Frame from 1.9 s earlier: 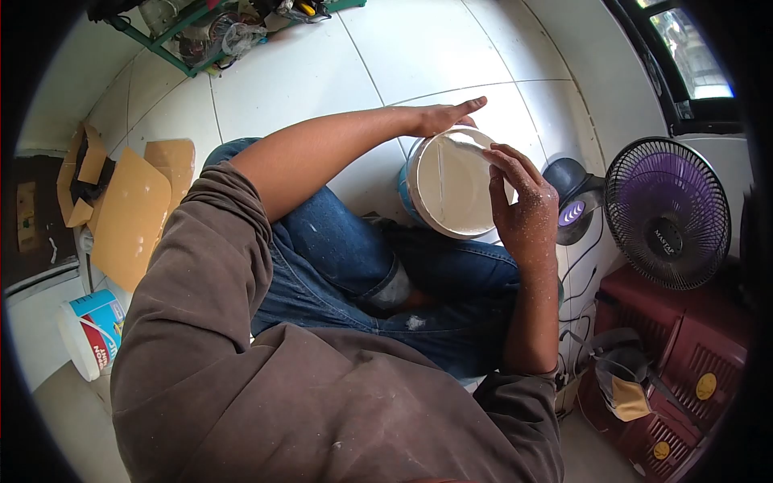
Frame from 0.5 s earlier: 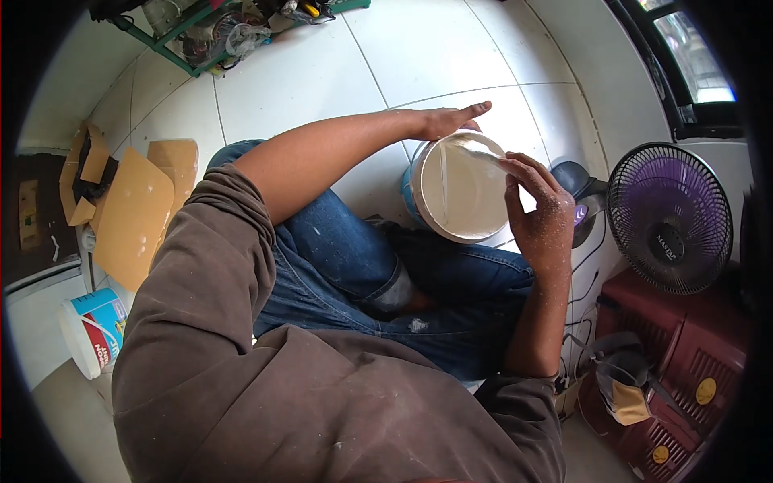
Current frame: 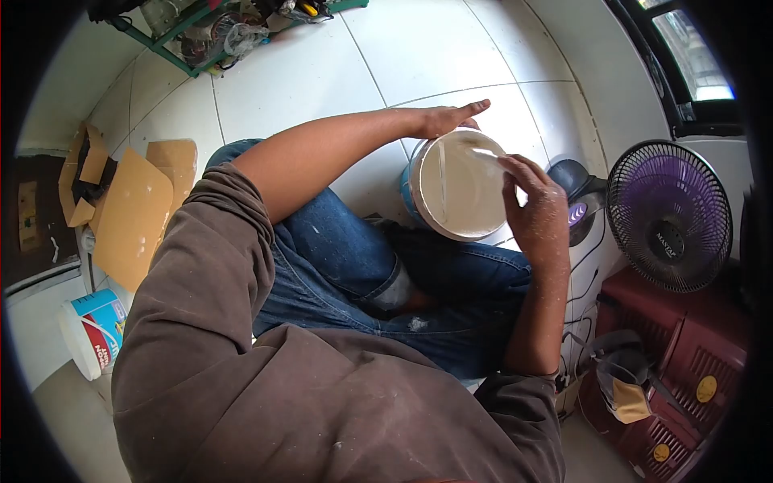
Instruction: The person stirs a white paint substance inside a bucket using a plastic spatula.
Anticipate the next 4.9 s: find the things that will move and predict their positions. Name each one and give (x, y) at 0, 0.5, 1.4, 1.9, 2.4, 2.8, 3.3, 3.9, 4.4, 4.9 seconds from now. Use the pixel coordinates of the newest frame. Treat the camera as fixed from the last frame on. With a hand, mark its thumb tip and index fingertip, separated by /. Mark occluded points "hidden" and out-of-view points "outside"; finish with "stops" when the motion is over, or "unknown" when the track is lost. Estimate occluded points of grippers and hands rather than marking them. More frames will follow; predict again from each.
white paint-covered spatula-like brush: (488, 156) (465, 165) (483, 148) (479, 171) (482, 154) (486, 150) (486, 151) (489, 152) (487, 156) (482, 156)
right hand: (510, 177)/(505, 159) (471, 171)/(466, 161) (508, 172)/(504, 153) (494, 180)/(485, 168) (504, 167)/(498, 153) (511, 170)/(507, 154) (514, 174)/(509, 156) (515, 172)/(512, 155) (519, 175)/(514, 157) (513, 177)/(508, 157)

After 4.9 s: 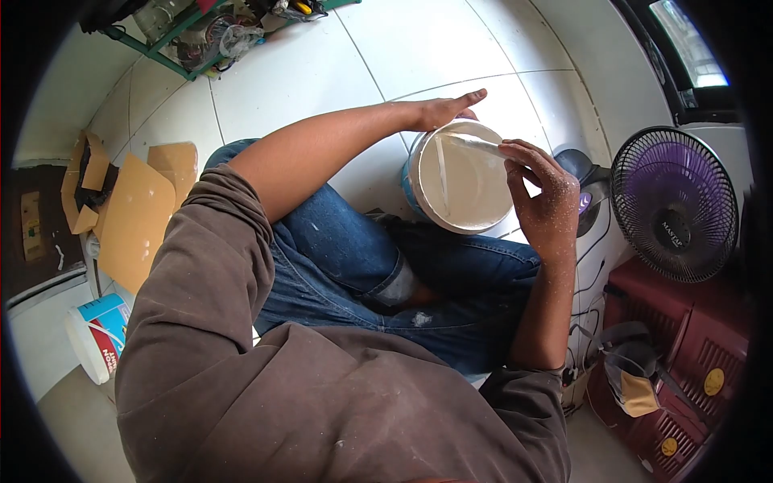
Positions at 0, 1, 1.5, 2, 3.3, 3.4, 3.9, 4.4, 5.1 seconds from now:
white paint-covered spatula-like brush: (481, 146) (476, 173) (473, 186) (465, 186) (466, 201) (465, 196) (469, 181) (475, 192) (471, 156)
right hand: (512, 167)/(507, 147) (496, 178)/(491, 168) (503, 183)/(497, 168) (493, 186)/(483, 172) (484, 199)/(479, 190) (485, 195)/(478, 186) (481, 185)/(476, 180) (494, 191)/(489, 187) (505, 175)/(497, 157)

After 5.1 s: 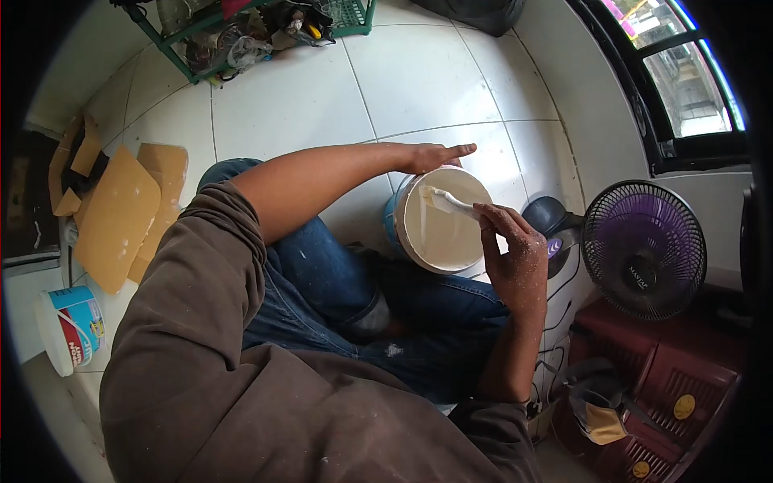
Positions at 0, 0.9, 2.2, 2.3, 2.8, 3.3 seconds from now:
white paint-covered spatula-like brush: (457, 204) (459, 195) (452, 194) (464, 200) (476, 203) hidden
left hand: (475, 152)/(461, 178) (474, 150)/(460, 182) (467, 143)/(458, 172) (468, 148)/(456, 174) (462, 139)/(456, 141) (422, 190)/(413, 157)
right hand: (486, 223)/(480, 207) (487, 216)/(483, 197) (454, 211)/(451, 200) (457, 216)/(458, 205) (466, 215)/(479, 190) (458, 230)/(461, 210)

